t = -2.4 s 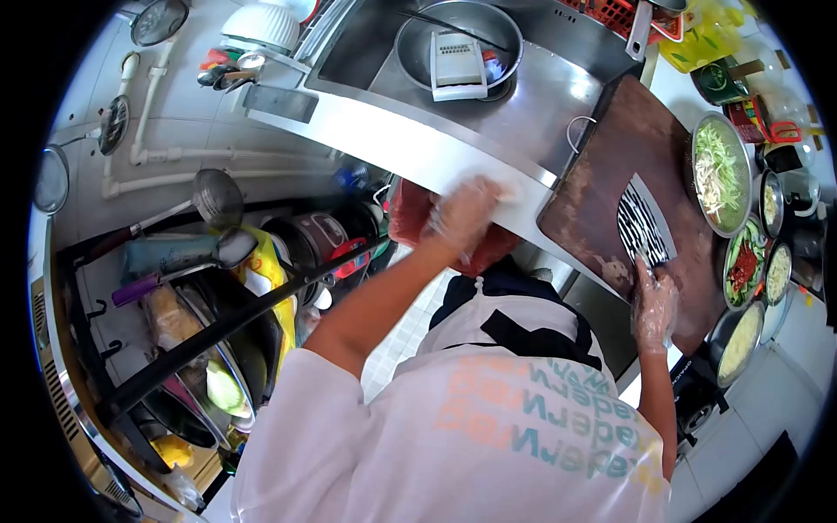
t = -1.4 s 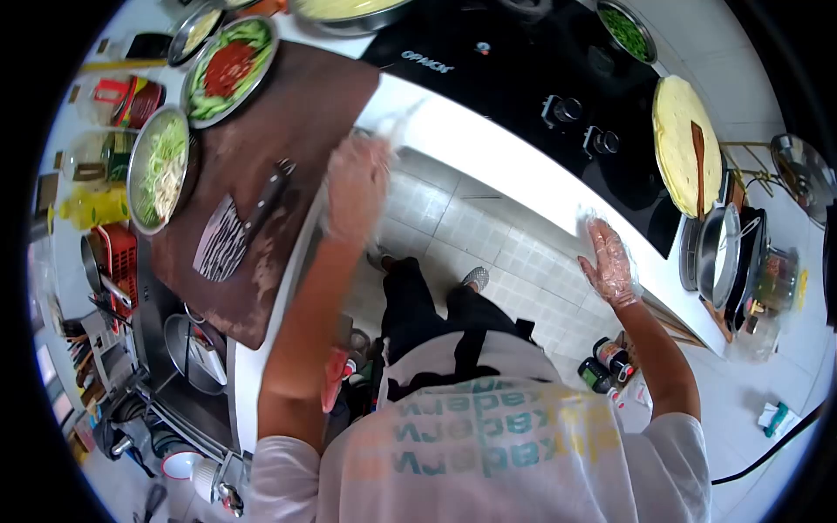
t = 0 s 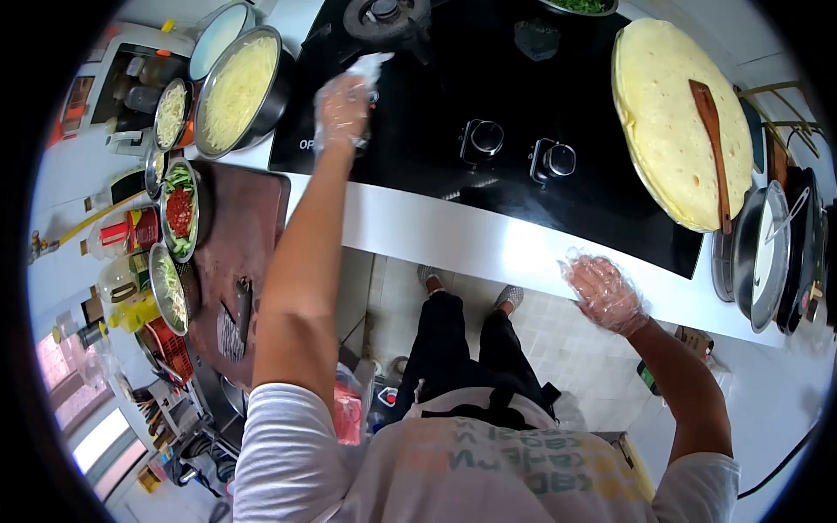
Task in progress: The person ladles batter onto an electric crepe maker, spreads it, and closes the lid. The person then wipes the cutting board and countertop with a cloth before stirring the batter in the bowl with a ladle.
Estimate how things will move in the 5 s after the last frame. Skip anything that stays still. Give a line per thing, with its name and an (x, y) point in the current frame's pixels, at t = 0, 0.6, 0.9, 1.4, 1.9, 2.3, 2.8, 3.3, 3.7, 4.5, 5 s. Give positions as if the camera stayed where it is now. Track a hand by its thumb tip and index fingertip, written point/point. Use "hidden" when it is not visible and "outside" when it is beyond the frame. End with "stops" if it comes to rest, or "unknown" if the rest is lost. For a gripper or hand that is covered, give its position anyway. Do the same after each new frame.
white wiping cloth: (368, 69) (412, 104) (475, 158) (516, 105) (545, 74) (552, 118) (515, 225) (507, 121) (506, 130) (563, 153) (623, 225)
left hand: (362, 90)/(361, 86) (396, 135)/(394, 134) (475, 195)/(477, 179) (485, 154)/(491, 134) (521, 104)/(528, 92) (538, 153)/(531, 141) (489, 258)/(490, 244) (485, 130)/(481, 127) (486, 147)/(489, 139) (550, 170)/(544, 156) (604, 257)/(613, 239)

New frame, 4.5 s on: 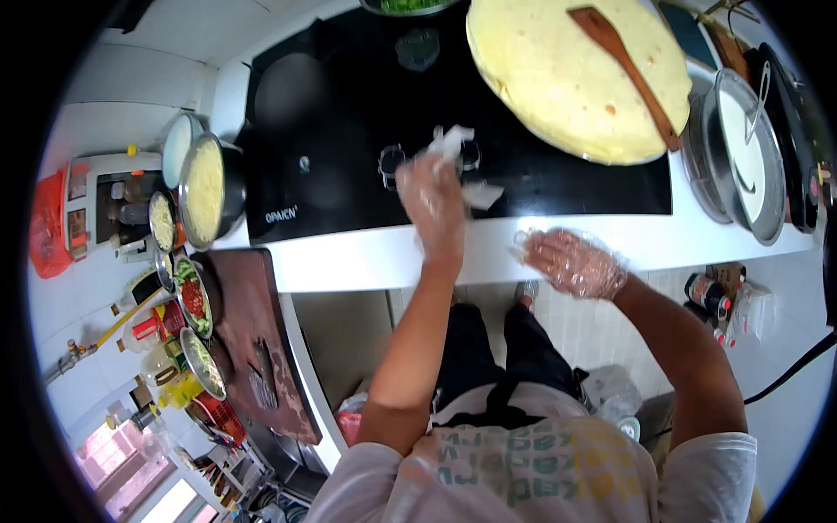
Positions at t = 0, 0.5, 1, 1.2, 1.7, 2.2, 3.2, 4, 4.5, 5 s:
white wiping cloth: (454, 149) (551, 189) (559, 206) (559, 206) (669, 188) (612, 222) (713, 238) (730, 239) (732, 236) (691, 238)
left hand: (450, 169)/(441, 159) (545, 228)/(547, 207) (330, 278)/(340, 269) (347, 247)/(339, 265) (367, 237)/(348, 244) (370, 239)/(354, 244) (361, 238)/(348, 239) (365, 242)/(356, 238) (373, 247)/(361, 246) (356, 234)/(344, 245)
right hand: (551, 280)/(530, 258) (556, 281)/(535, 261) (572, 306)/(573, 285) (560, 270)/(579, 236) (645, 215)/(644, 198) (578, 260)/(575, 238) (708, 249)/(710, 238) (724, 244)/(717, 245) (724, 245)/(721, 248) (667, 260)/(669, 251)

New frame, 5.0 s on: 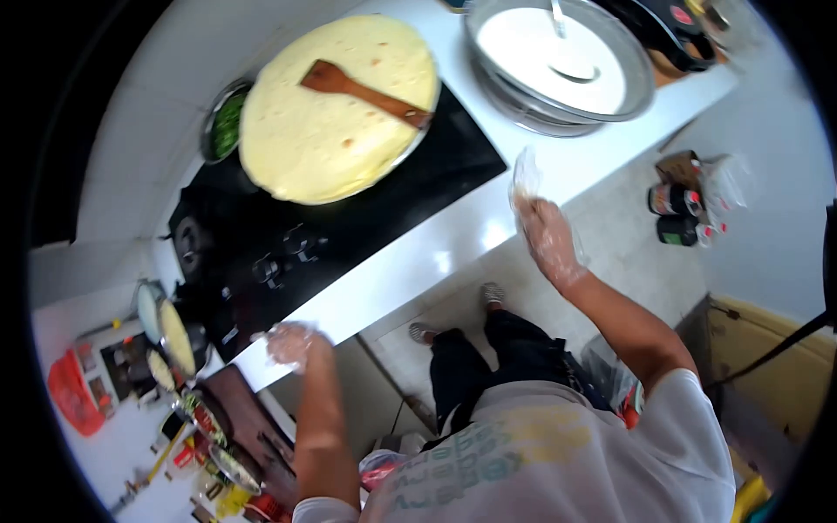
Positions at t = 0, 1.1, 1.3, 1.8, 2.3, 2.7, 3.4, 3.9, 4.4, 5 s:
white wiping cloth: (524, 178) (451, 188) (434, 207) (666, 157) (637, 115) (635, 105) (644, 109) stops
left hand: (281, 327)/(278, 338) (279, 328)/(272, 335) (284, 326)/(277, 333) (303, 331)/(295, 323) (478, 195)/(473, 191) (558, 123)/(549, 122) (699, 19)/outside unknown
right hand: (527, 212)/(524, 202) (454, 231)/(447, 219) (474, 231)/(467, 217) (671, 170)/(675, 169) (650, 122)/(646, 114) (639, 110)/(638, 100) (746, 40)/(751, 35) unknown

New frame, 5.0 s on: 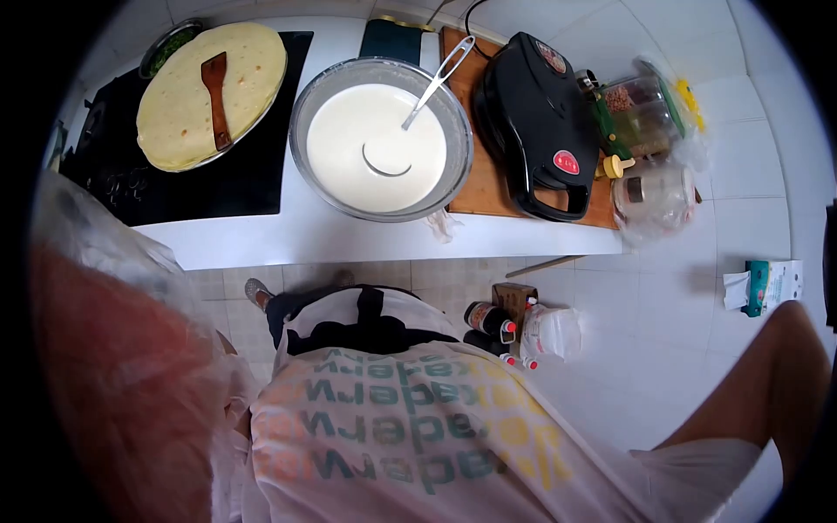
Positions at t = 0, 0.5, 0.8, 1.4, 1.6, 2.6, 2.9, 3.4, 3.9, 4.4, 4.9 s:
metal ladle: (417, 107) (417, 107) (417, 107) (417, 107) (417, 107) (434, 129) (430, 131) (425, 137) (422, 189) (424, 138) (402, 97)
left hand: (466, 475)/(599, 412) (294, 377)/(328, 158) (255, 323)/(264, 127) unknown

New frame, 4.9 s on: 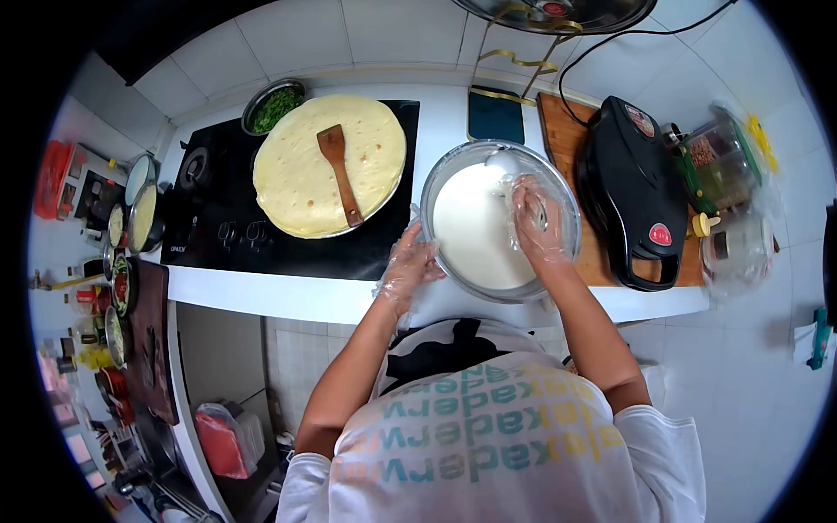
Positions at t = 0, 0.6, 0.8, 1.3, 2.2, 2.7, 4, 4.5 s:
metal ladle: (519, 187) (497, 265) (526, 215) (500, 245) (491, 233) (546, 225) (555, 233) (568, 277)
right hand: (516, 198)/(518, 189) (514, 293)/(509, 284) (528, 237)/(523, 232) (508, 269)/(501, 260) (492, 251)/(488, 240) (558, 250)/(542, 244) (580, 245)/(569, 235) (584, 297)/(580, 291)

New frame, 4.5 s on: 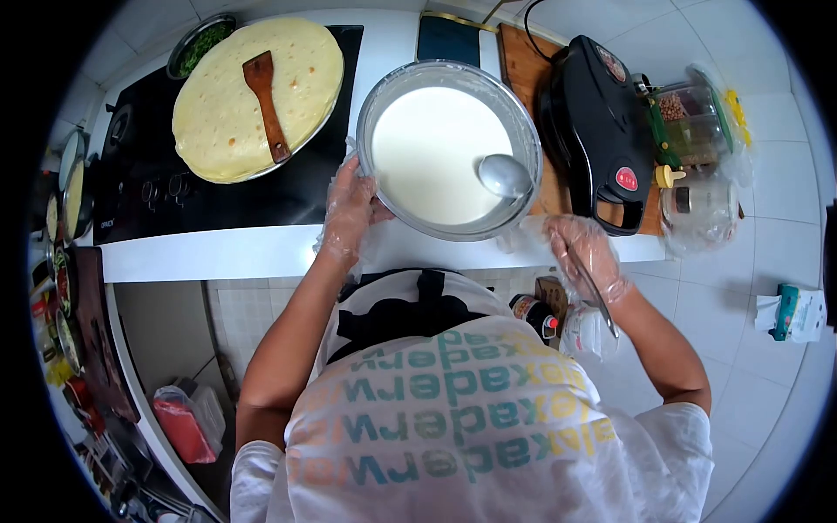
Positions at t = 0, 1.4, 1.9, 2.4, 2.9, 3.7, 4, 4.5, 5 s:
metal ladle: (540, 216) (463, 189) (535, 196) (475, 139) (514, 224) (459, 148) (495, 217) (544, 158) (478, 157)
right hand: (554, 239)/(549, 232) (475, 215)/(465, 203) (545, 215)/(538, 203) (480, 154)/(470, 140) (530, 247)/(521, 237) (461, 167)/(454, 158) (504, 243)/(498, 230) (550, 168)/(542, 159) (487, 172)/(474, 164)

